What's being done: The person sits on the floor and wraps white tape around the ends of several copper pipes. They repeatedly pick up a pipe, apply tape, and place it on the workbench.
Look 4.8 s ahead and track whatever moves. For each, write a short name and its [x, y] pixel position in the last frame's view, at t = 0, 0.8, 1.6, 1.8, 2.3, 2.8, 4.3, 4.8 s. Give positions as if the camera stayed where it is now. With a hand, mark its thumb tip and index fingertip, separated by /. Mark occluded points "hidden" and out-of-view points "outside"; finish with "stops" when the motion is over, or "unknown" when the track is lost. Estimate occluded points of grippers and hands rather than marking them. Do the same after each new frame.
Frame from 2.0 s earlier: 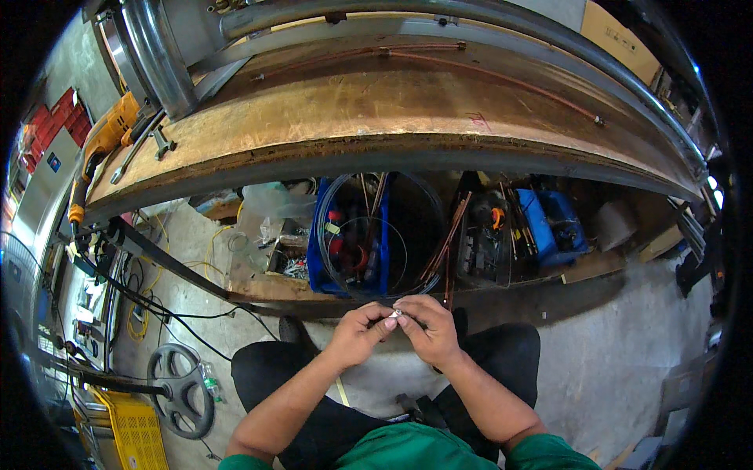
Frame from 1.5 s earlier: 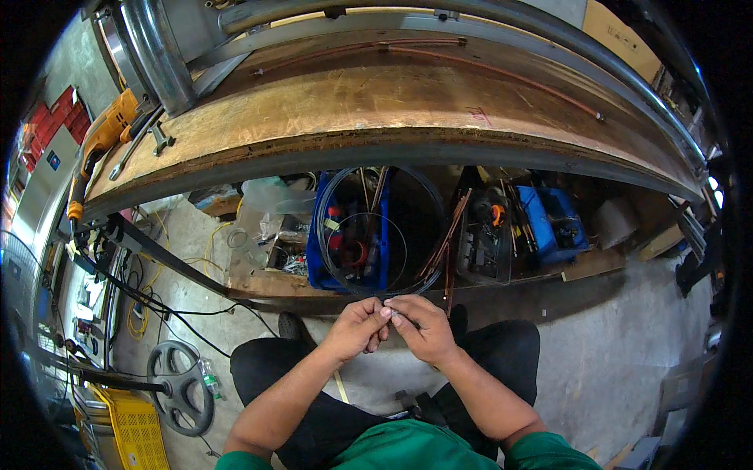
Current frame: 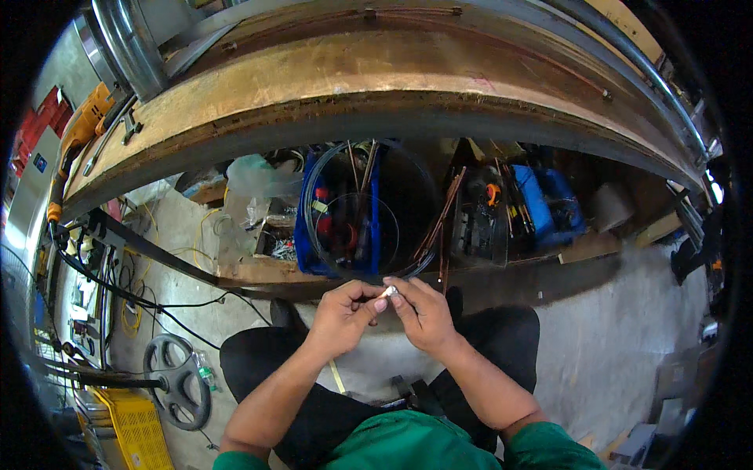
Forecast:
left hand: [385, 304]/[383, 293] [386, 297]/[381, 291] [383, 297]/[379, 296] [382, 298]/[379, 297] [383, 294]/[383, 296] [380, 289]/[382, 300] [374, 295]/[374, 296] [376, 294]/[375, 302]

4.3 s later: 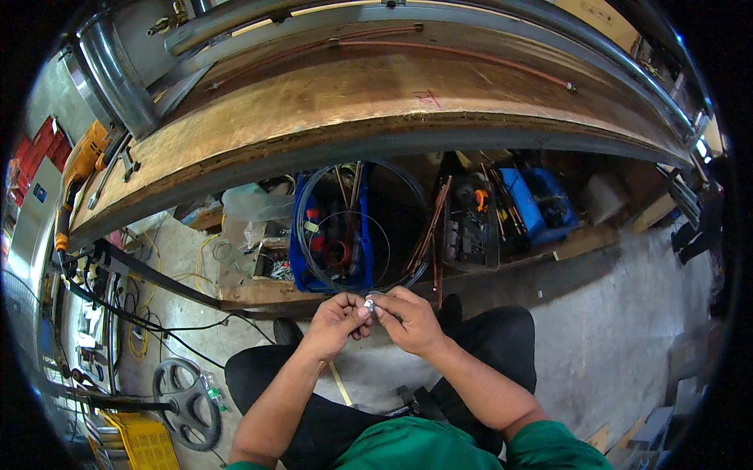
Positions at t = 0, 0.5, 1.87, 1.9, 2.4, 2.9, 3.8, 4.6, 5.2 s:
copper pipe with nuts: [366, 308] [366, 308] [360, 311] [359, 312] [297, 331] [305, 326] [387, 324] [207, 415] [313, 405]
roll of white tape: [374, 301] [374, 298] [369, 309] [368, 309] [374, 343] [380, 377] [411, 315] [416, 349] [468, 320]
left hand: [366, 307]/[366, 307] [367, 305]/[367, 313] [367, 312]/[365, 301] [367, 315]/[366, 303] [272, 248]/[284, 246] [236, 244]/[245, 242] [392, 329]/[386, 313] [354, 436]/[347, 412] [309, 430]/[299, 402]
right hand: [378, 313]/[371, 297] [377, 312]/[370, 297] [373, 316]/[372, 312] [372, 317]/[373, 315] [348, 392]/[346, 384] [365, 397]/[363, 381] [394, 317]/[393, 310] [397, 419]/[425, 394] [413, 402]/[449, 384]

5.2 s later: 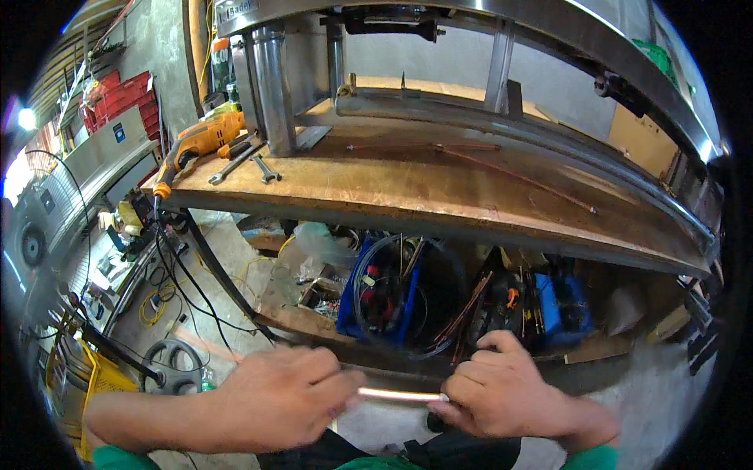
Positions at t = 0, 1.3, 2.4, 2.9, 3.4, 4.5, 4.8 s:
copper pipe with nuts: [359, 391] [348, 345] [350, 361] [353, 363] [360, 359] [384, 341] [351, 356]
roll of white tape: [485, 355] [401, 415] [389, 353] [387, 346] [389, 344] [398, 342] [397, 342]
left hand: [350, 408]/[352, 384] [330, 287]/[343, 295] [386, 344]/[378, 337] [379, 345]/[376, 353] [380, 340]/[383, 337] [387, 345]/[385, 337] [386, 346]/[388, 334]
right hand: [432, 407]/[461, 401] [403, 396]/[402, 389] [393, 363]/[393, 330] [383, 358]/[391, 322] [386, 348]/[387, 337] [396, 339]/[395, 335] [398, 337]/[395, 335]

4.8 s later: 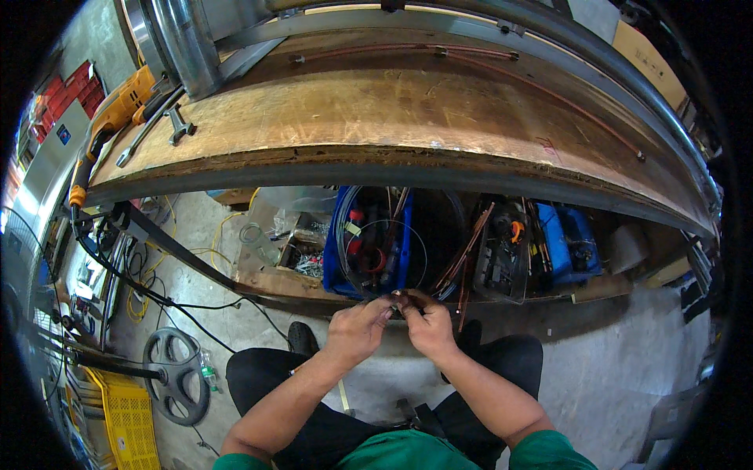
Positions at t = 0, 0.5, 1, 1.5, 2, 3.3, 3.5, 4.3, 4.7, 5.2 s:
copper pipe with nuts: [347, 333] [383, 305] [367, 334] [386, 307] [354, 357] [354, 363] [358, 363] stops
left hand: [387, 314]/[387, 300] [382, 310]/[383, 306] [385, 305]/[393, 299] [391, 308]/[392, 299] [383, 303]/[392, 303] [387, 306]/[386, 310] [385, 304]/[388, 314] [377, 308]/[385, 323] stops
right hand: [400, 301]/[396, 296] [398, 302]/[395, 294] [401, 303]/[395, 284] [400, 304]/[394, 286] [400, 304]/[396, 285] [396, 307]/[388, 292] [395, 306]/[389, 293] [391, 309]/[384, 297] stops

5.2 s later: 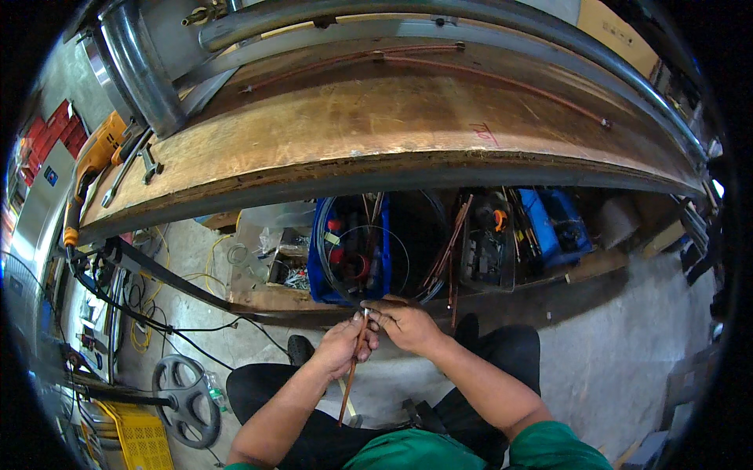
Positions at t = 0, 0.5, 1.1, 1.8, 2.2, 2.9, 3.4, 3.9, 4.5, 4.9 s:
copper pipe with nuts: [353, 368] [354, 371] [356, 373] [359, 373] [361, 374] [363, 376] [363, 376] [346, 366] [325, 359] [321, 359]
roll of white tape: [372, 310] [373, 315] [374, 318] [374, 317] [373, 316] [370, 310] [370, 307] [373, 310] [386, 332] [394, 254]
left hand: [362, 315]/[372, 328] [358, 316]/[368, 333] [360, 320]/[369, 335] [361, 322]/[371, 335] [361, 323]/[373, 335] [359, 321]/[373, 336] [361, 319]/[376, 332] [364, 307]/[368, 307] [333, 282]/[330, 273] [307, 285]/[311, 282]
right hand: [372, 316]/[366, 305] [370, 319]/[365, 310] [372, 318]/[365, 309] [374, 319]/[368, 310] [375, 321]/[369, 314] [378, 322]/[368, 311] [377, 321]/[368, 310] [378, 314]/[372, 300] [378, 336]/[378, 329] [414, 285]/[390, 268]

